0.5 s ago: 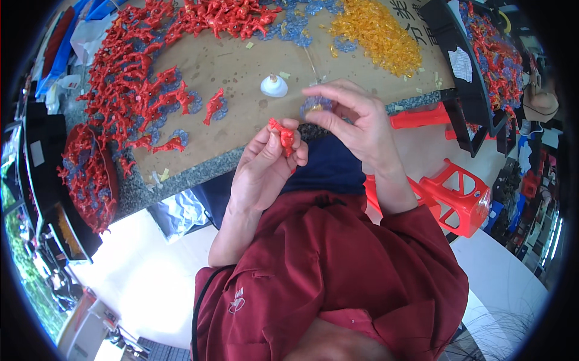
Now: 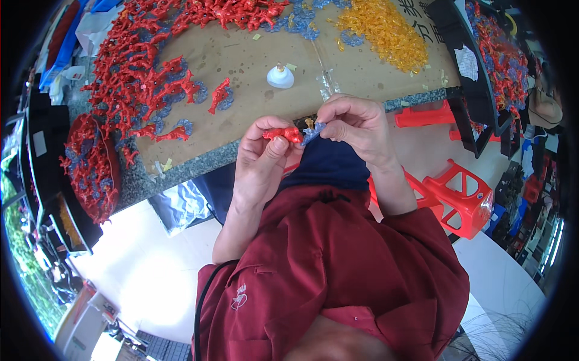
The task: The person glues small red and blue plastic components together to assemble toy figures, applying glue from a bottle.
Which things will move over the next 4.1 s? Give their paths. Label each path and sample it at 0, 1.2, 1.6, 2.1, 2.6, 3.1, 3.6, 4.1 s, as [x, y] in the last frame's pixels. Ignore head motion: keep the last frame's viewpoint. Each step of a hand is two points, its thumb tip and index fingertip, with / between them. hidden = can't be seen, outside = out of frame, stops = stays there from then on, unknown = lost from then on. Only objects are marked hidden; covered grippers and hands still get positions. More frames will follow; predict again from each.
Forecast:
red plastic toy figure: [284, 134] [289, 149] [287, 153] [288, 160] [280, 157] [215, 118] [160, 121] [157, 97]
translucent blue base with yellow peg: [312, 132] [309, 156] [306, 164] [305, 173] [298, 168] [218, 127] [170, 120] [165, 100]
red toy figure on blue base: [221, 95] [221, 95] [221, 95] [221, 95] [221, 95] [221, 95] [176, 93] [169, 69]
left hand: [281, 139]/[285, 126] [291, 161]/[286, 139] [288, 163]/[286, 147] [291, 169]/[292, 155] [286, 165]/[284, 149] [220, 133]/[200, 113] [171, 126]/[125, 110] [188, 128]/[155, 109]
right hand: [324, 127]/[319, 116] [311, 159]/[312, 142] [309, 170]/[311, 150] [309, 174]/[310, 158] [301, 170]/[299, 154] [256, 135]/[250, 94] [178, 106]/[177, 44] [272, 129]/[273, 82]

